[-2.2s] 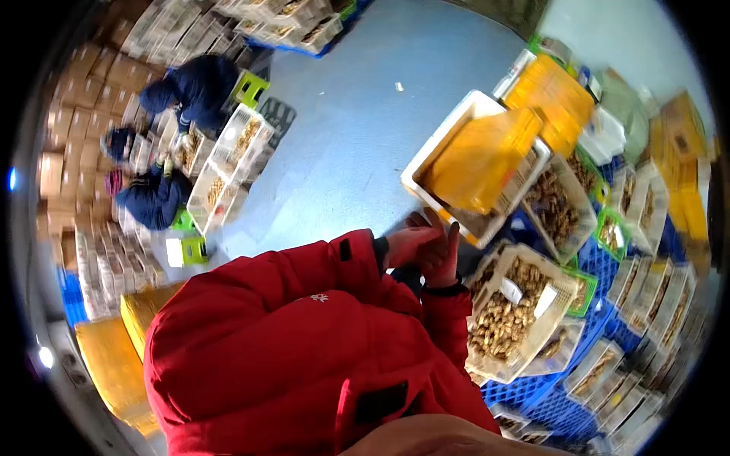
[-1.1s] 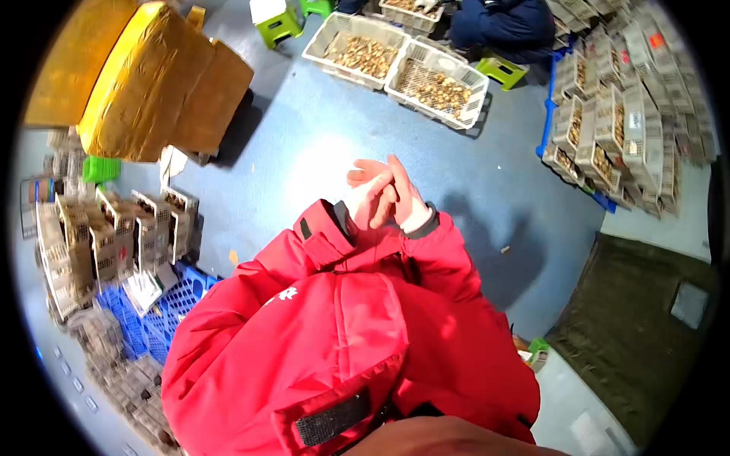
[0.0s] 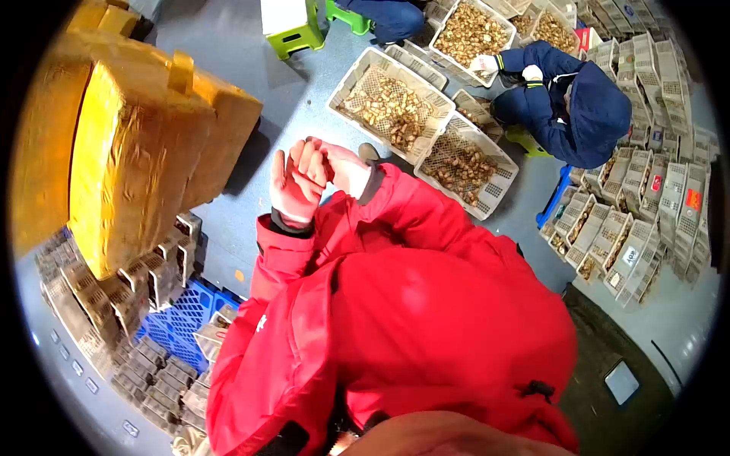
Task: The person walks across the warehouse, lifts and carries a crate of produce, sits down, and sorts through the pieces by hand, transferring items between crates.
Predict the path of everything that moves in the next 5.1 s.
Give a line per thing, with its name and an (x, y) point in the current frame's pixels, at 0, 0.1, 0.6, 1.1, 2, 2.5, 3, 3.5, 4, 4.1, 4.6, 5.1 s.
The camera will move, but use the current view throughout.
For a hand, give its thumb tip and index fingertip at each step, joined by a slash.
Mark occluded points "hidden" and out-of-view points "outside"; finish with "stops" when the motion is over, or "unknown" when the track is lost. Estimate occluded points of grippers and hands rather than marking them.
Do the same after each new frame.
left hand: (282, 152)/(297, 156) (283, 134)/(297, 137) (237, 86)/(254, 94) (155, 67)/(167, 57) outside outside unknown
right hand: (315, 141)/(313, 156) (305, 114)/(291, 138) (249, 71)/(231, 96) (169, 57)/(156, 83) outside outside unknown

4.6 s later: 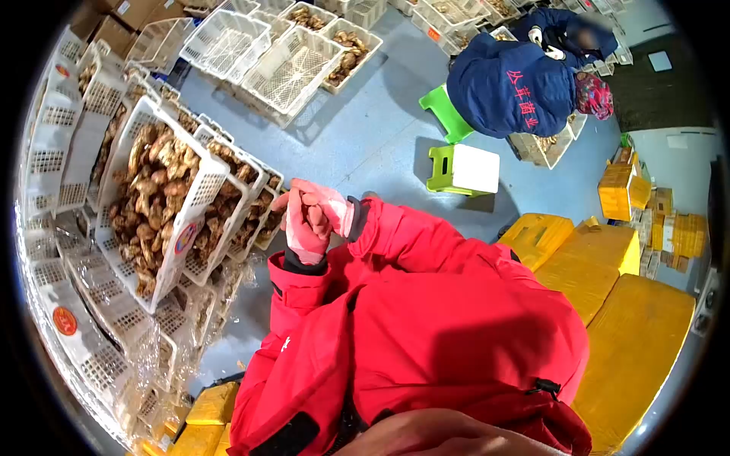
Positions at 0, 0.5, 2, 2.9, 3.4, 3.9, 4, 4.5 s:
left hand: (292, 192)/(307, 205) (349, 118)/(370, 139) (399, 83)/(410, 94) (236, 318)/(257, 326) (255, 397)/(253, 390) outside outside (347, 451)/(344, 443)
right hand: (300, 182)/(282, 207) (366, 107)/(342, 129) (402, 74)/(376, 89) (236, 318)/(249, 330) (249, 416)/(260, 419) (270, 434)/(284, 431) (279, 433)/(292, 429) (325, 419)/(330, 413)

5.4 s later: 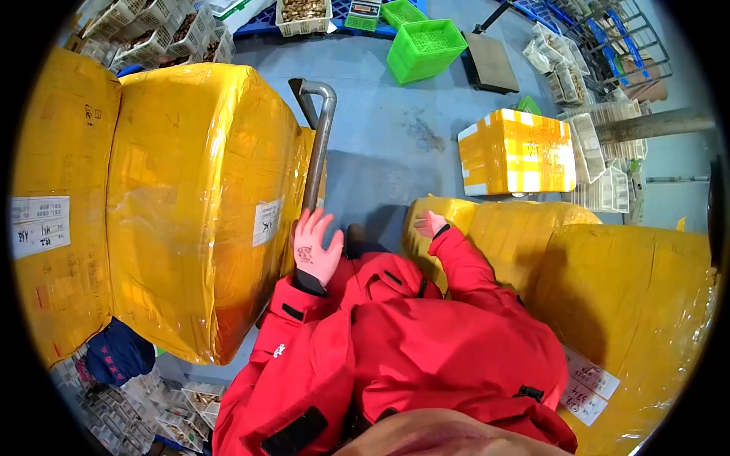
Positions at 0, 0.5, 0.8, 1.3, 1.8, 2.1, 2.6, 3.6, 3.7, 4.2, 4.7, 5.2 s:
left hand: (338, 234)/(331, 217) (389, 129)/(388, 118) (419, 83)/(415, 81) (470, 41)/(467, 41) (530, 39)/(525, 40) (551, 35)/(549, 37) (568, 28)/(565, 31) outside outside outside outside (595, 20)/(593, 21)
right hand: (425, 210)/(413, 216) (431, 188)/(430, 184) (458, 179)/(459, 175) (498, 151)/(486, 152) (521, 127)/(517, 127) (555, 99)/(554, 101) (582, 62)/(577, 61) (569, 38)/(565, 37) (570, 25)/(567, 25) (567, 16)/(565, 15) (574, 23)/(572, 22) (582, 34)/(580, 33)

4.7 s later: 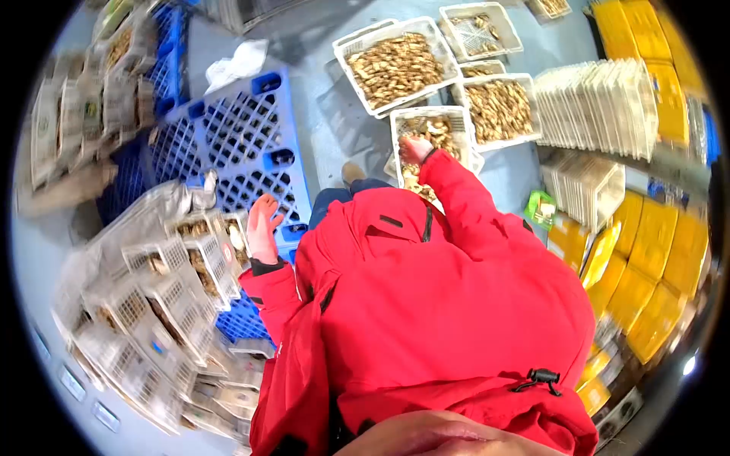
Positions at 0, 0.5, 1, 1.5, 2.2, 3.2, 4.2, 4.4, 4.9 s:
white plastic crate of mushrooms: (397, 66) (397, 66) (397, 66) (402, 63) outside outside outside outside outside
left hand: (260, 206)/(266, 196) (315, 22)/(315, 27) (374, 19)/(370, 17) (395, 30)/(385, 26) outside outside outside outside outside
right hand: (403, 139)/(398, 144) (433, 109)/(422, 110) (433, 79)/(432, 85) (425, 83)/(428, 85) (544, 17)/(539, 12) outside outside outside outside

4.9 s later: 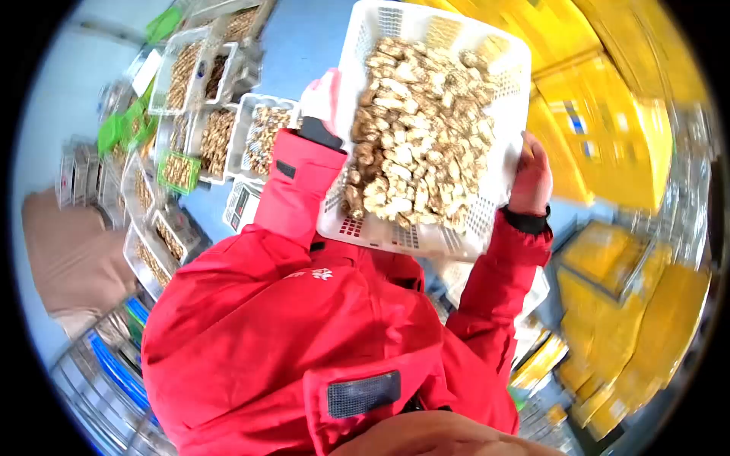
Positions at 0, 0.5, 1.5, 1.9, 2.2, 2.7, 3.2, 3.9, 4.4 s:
white plastic crate of mushrooms: (424, 131) (410, 148) (414, 145) (404, 149) (382, 149) stops
left hand: (333, 70)/(338, 77) (314, 107)/(317, 116) (321, 168)/(323, 176) (316, 176)/(320, 176) (319, 198)/(346, 186) (582, 203)/(591, 250) unknown
right hand: (536, 146)/(521, 133) (513, 155)/(503, 142) (527, 122)/(507, 123) (516, 108)/(498, 111) (626, 132)/(597, 131) (695, 134)/(688, 140) unknown

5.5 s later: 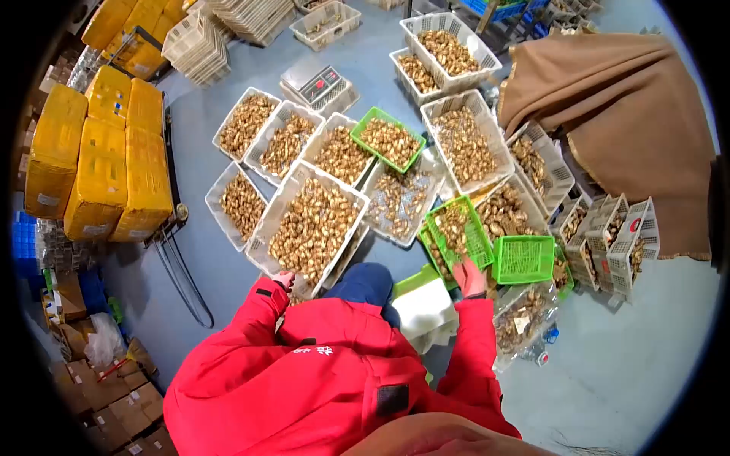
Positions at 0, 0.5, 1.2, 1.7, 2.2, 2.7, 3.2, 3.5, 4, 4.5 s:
white plastic crate of mushrooms: (310, 226) (310, 226) (310, 226) (309, 237) stops
single matsutake mushroom: hidden hidden hidden hidden hidden hidden hidden (300, 233) (302, 238) (330, 224)
left hand: (294, 275)/(293, 277) (311, 248)/(312, 248) (297, 309)/(291, 315) (301, 288)/(299, 286) (293, 288)/(292, 284) stops
right hand: (469, 263)/(464, 257) (443, 330)/(451, 322) (387, 201)/(382, 209) (303, 207)/(300, 202) (312, 217)/(305, 213) (311, 212)/(304, 207) (305, 229)/(297, 232) (308, 229)/(297, 232) (306, 237)/(298, 233) (336, 229)/(328, 221)

